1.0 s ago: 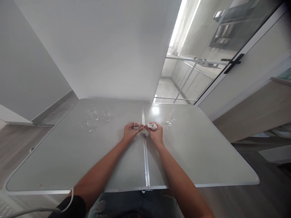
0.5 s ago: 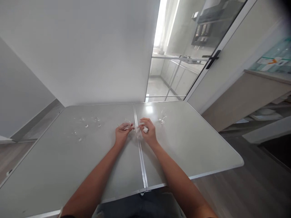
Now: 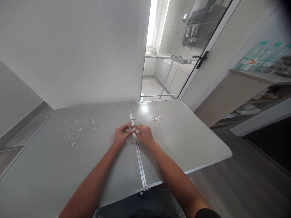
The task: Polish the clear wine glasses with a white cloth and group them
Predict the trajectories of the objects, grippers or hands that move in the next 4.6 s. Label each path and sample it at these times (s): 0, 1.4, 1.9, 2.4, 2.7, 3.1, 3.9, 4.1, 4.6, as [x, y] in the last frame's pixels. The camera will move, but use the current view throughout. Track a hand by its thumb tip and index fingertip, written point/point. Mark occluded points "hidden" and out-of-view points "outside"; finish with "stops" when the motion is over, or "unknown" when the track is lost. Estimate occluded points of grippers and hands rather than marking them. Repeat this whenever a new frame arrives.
white cloth: [136, 130] [175, 130] [107, 130] [109, 132] [132, 133] [133, 137] [139, 128] [136, 125] [135, 124]
clear wine glass: [132, 125] [171, 115] stops
clear wine glass: [92, 124] [92, 124] [92, 124] [102, 122] [127, 124] [130, 126] [124, 123] [125, 124] [127, 124]
left hand: [134, 131]/[132, 125] [129, 127]/[132, 130] unknown
right hand: [136, 130]/[133, 129] [172, 123]/[174, 123] [103, 129]/[102, 122] [102, 121]/[105, 123] [131, 121]/[133, 124] [135, 123]/[135, 127] [148, 117]/[141, 121] [141, 123]/[142, 120] [139, 125]/[138, 116]

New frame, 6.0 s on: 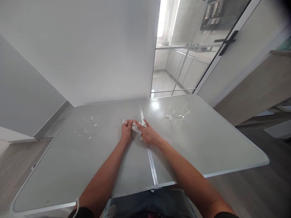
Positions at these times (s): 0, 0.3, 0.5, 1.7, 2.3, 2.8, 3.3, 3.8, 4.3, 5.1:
white cloth: [138, 128] [141, 128] [141, 129] [141, 127] [146, 123] [154, 115] [152, 121] [144, 123] [145, 125] [147, 121]
clear wine glass: [134, 125] [137, 122] [137, 123] [137, 122] [136, 121] [146, 124] [147, 122] stops
left hand: [132, 120]/[134, 124] [133, 121]/[136, 118] [132, 121]/[135, 120] [133, 122]/[133, 120] [134, 122]/[133, 120] [139, 125]/[144, 123] [143, 128]/[145, 129] [143, 129]/[141, 131] [143, 133]/[140, 135] [147, 133]/[144, 137]
right hand: [142, 136]/[133, 123] [145, 127]/[144, 114] [143, 129]/[143, 114] [144, 125]/[143, 115] [152, 118]/[150, 116] [152, 118]/[156, 113] [156, 116]/[157, 117] [147, 122]/[152, 115] [148, 121]/[147, 118] [147, 122]/[149, 118]

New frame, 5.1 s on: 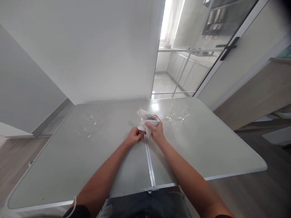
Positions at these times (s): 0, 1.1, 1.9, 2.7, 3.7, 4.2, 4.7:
white cloth: [147, 122] [143, 124] [145, 124] [144, 123] [138, 133] [138, 135] [143, 131]
clear wine glass: [145, 122] [144, 121] [145, 123] [150, 115] [137, 123] stops
left hand: [146, 133]/[143, 137] [142, 130]/[139, 135] [145, 132]/[144, 136] [138, 124]/[139, 123] [134, 123]/[136, 117] stops
right hand: [147, 123]/[149, 119] [143, 125]/[147, 114] [154, 118]/[147, 120] [146, 120]/[146, 117] [137, 128]/[137, 128] [137, 129]/[138, 128] unknown

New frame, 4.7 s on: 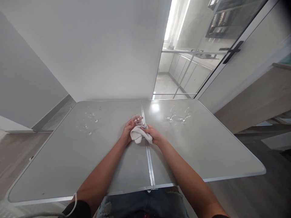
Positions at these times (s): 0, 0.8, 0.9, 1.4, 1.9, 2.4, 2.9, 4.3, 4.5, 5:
white cloth: [144, 130] [150, 124] [144, 128] [147, 129] [149, 130] [149, 130] [144, 130] [178, 138] [175, 138] [178, 146]
clear wine glass: [139, 122] [135, 120] [134, 120] [136, 123] [137, 124] [136, 123] [136, 122] [176, 124] [175, 124] [176, 128]
left hand: [135, 121]/[138, 118] [134, 123]/[131, 116] [135, 123]/[130, 116] [143, 129]/[136, 119] [142, 129]/[136, 119] [142, 128]/[135, 118] [142, 128]/[136, 117] [137, 121]/[140, 127] stops

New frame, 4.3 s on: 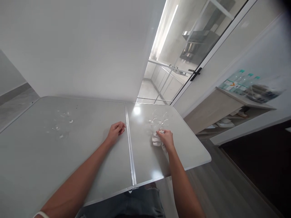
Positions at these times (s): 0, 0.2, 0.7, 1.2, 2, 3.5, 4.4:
white cloth: [157, 139] [155, 139] [157, 146] [83, 154] [119, 126] stops
clear wine glass: [58, 130] [58, 130] [58, 130] [58, 130] [118, 113] [116, 123] [117, 124]
left hand: [123, 123]/[125, 129] [123, 123]/[124, 129] [123, 124]/[125, 129] [109, 120]/[114, 124] unknown
right hand: [158, 132]/[158, 134] [156, 132]/[156, 134] [158, 138]/[161, 139] [79, 142]/[79, 130] [125, 116]/[124, 118] [120, 134]/[118, 120] [122, 133]/[119, 119]

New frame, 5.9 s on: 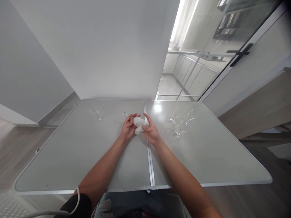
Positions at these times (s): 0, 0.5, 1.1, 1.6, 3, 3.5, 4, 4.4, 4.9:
white cloth: [140, 124] [138, 123] [140, 123] [139, 127] [138, 125] [141, 125] [143, 124] [140, 124] [154, 122]
clear wine glass: [137, 121] [136, 121] [137, 121] [135, 122] [135, 123] [138, 122] [139, 122] [137, 123] [149, 126]
left hand: [133, 119]/[134, 116] [133, 117]/[136, 116] [134, 118]/[135, 117] [132, 121]/[132, 119] [131, 117]/[134, 119] [135, 119]/[136, 120] [138, 121]/[138, 118] [133, 117]/[137, 123] [142, 127]/[148, 132]
right hand: [142, 126]/[143, 114] [141, 130]/[134, 119] [139, 128]/[141, 116] [142, 127]/[144, 114] [138, 128]/[138, 119] [140, 128]/[140, 118] [146, 121]/[148, 115] [140, 128]/[138, 123] [157, 119]/[157, 116]

